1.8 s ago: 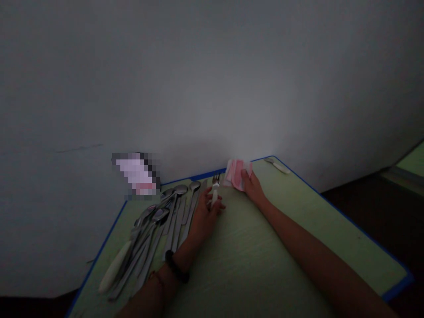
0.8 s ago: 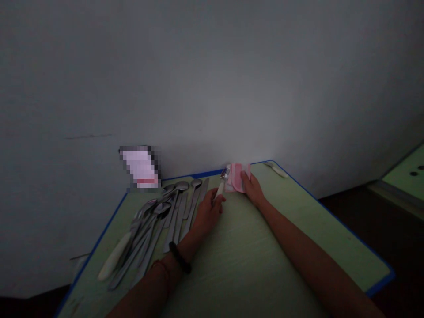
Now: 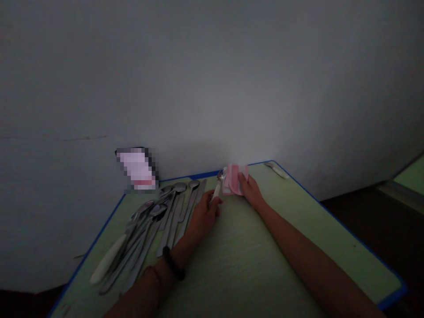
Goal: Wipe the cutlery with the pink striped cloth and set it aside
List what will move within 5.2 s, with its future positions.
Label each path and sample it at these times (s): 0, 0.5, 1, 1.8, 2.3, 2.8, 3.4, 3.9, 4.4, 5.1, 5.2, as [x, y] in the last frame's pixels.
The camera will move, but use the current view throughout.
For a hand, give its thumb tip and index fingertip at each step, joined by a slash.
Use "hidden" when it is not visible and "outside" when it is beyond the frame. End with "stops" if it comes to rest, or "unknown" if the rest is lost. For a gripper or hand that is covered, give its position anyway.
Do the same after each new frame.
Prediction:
small fork with white handle: [218, 188] [218, 191] [221, 190] [220, 194] [222, 197] [224, 196] [224, 191] [227, 196] [228, 197] [222, 190] [222, 191]
pink and white striped cloth: [235, 179] [235, 180] [229, 178] [226, 181] [224, 184] [227, 185] [222, 185] [226, 188] [225, 186] [224, 190] [224, 191]
left hand: [219, 198]/[219, 194] [217, 199]/[218, 196] [221, 200]/[222, 194] [225, 202]/[225, 211] [227, 204]/[228, 214] [227, 204]/[230, 213] [227, 206]/[229, 219] [228, 211]/[228, 224] [229, 215]/[231, 222] [228, 206]/[229, 222] [229, 207]/[229, 224]
right hand: [240, 175]/[237, 181] [239, 176]/[235, 177] [239, 171]/[229, 175] [234, 176]/[229, 178] [227, 187]/[225, 179] [228, 180]/[225, 180] [229, 177]/[221, 183] [229, 185]/[228, 185] [227, 184]/[227, 184] [225, 183]/[219, 188] [225, 184]/[220, 189]

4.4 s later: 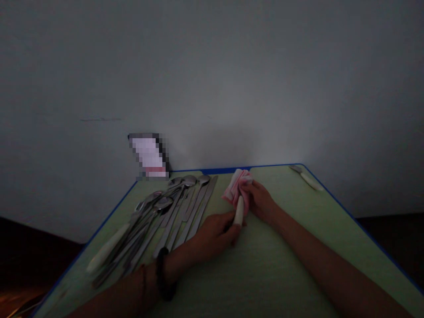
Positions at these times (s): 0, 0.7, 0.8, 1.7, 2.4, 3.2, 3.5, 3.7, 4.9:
small fork with white handle: [240, 202] [234, 193] [235, 194] [243, 199] [241, 197] [241, 195] [241, 198] stops
left hand: [239, 226]/[240, 233] [240, 215]/[238, 234] [241, 217]/[238, 236] [241, 219]/[244, 212] [237, 228]/[246, 213] [243, 227]/[248, 214] [244, 229]/[248, 220] [243, 231]/[248, 219] [242, 231]/[247, 215]
right hand: [242, 187]/[241, 186] [239, 186]/[231, 190] [238, 187]/[233, 191] [245, 186]/[245, 183] [245, 182]/[244, 184] [247, 178]/[241, 182] [244, 187]/[242, 186] [243, 186]/[241, 186] [254, 173]/[244, 177]

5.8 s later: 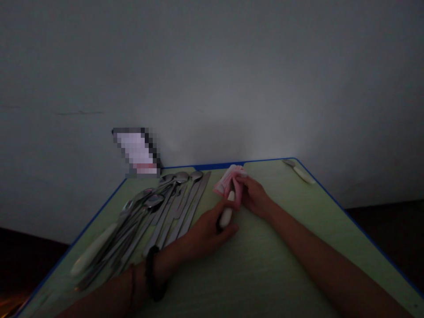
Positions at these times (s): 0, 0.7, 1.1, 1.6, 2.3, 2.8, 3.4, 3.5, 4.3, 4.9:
small fork with white handle: [231, 198] [231, 197] [233, 193] [229, 188] [233, 190] [229, 192] [221, 185] [225, 186] [232, 190] [234, 191]
left hand: [235, 229]/[237, 212] [236, 225]/[240, 214] [231, 215]/[238, 202] [229, 209]/[228, 187] [234, 215]/[232, 189] [231, 215]/[231, 190] [220, 204]/[222, 187] [225, 209]/[226, 190] [231, 212]/[235, 199] [236, 225]/[237, 197]
right hand: [236, 179]/[235, 177] [235, 181]/[234, 179] [239, 174]/[238, 173] [242, 170]/[236, 170] [240, 178]/[238, 170] [246, 166]/[235, 171] [237, 179]/[231, 175] [240, 175]/[232, 174] [242, 171]/[231, 173] [244, 169]/[231, 170]

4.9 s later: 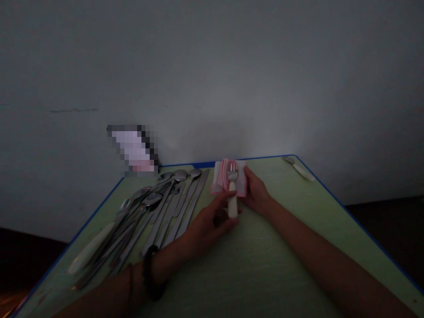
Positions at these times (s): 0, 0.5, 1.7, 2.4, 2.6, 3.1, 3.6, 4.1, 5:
left hand: [235, 222]/[236, 195] [234, 217]/[236, 199] [236, 215]/[238, 195] [234, 217]/[236, 195] [234, 218]/[235, 197] [232, 210]/[235, 194] [232, 214]/[234, 193] [231, 210]/[236, 198] [233, 214]/[238, 200]
right hand: [243, 167]/[230, 167] [242, 168]/[230, 169] [238, 166]/[223, 170] [236, 165]/[221, 170] [236, 165]/[221, 170] [239, 165]/[224, 169] [238, 167]/[225, 169] [248, 164]/[235, 163] [233, 170]/[229, 169]

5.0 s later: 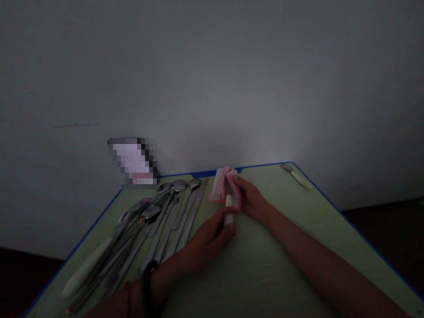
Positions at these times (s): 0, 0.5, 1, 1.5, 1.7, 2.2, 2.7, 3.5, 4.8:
small fork with white handle: [229, 201] [230, 204] [228, 194] [225, 197] [227, 193] [231, 196] [236, 194] [230, 195] [233, 201]
left hand: [234, 225]/[238, 210] [234, 228]/[239, 215] [226, 216]/[233, 205] [230, 219]/[228, 199] [228, 213]/[221, 198] [233, 218]/[221, 221] [233, 218]/[232, 225] [232, 225]/[234, 211] [233, 224]/[237, 223]
right hand: [233, 179]/[228, 179] [227, 186]/[225, 184] [238, 174]/[229, 176] [231, 178]/[225, 180] [234, 176]/[227, 178] [234, 181]/[232, 181] [236, 177]/[233, 177] unknown

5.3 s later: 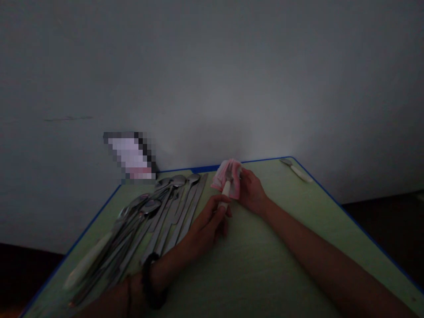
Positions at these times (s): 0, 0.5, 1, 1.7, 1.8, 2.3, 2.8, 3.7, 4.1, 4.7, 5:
small fork with white handle: [227, 188] [228, 195] [229, 197] [230, 200] [230, 200] [232, 196] [232, 193] [226, 186] [227, 188] [226, 183] [230, 187]
left hand: [225, 207]/[230, 204] [230, 218]/[236, 214] [230, 218]/[236, 218] [233, 222]/[237, 224] [233, 223]/[238, 225] [232, 219]/[238, 221] [232, 216]/[237, 216] [224, 203]/[223, 194] [230, 210]/[233, 221] [226, 203]/[228, 222] [232, 209]/[232, 225]
right hand: [237, 168]/[228, 172] [228, 179]/[226, 177] [231, 173]/[227, 176] [226, 182]/[225, 179] [227, 180]/[225, 180] [240, 167]/[225, 183] [244, 163]/[230, 172] [231, 176]/[227, 182] [230, 172]/[226, 178] [234, 170]/[225, 177] [235, 167]/[225, 177]

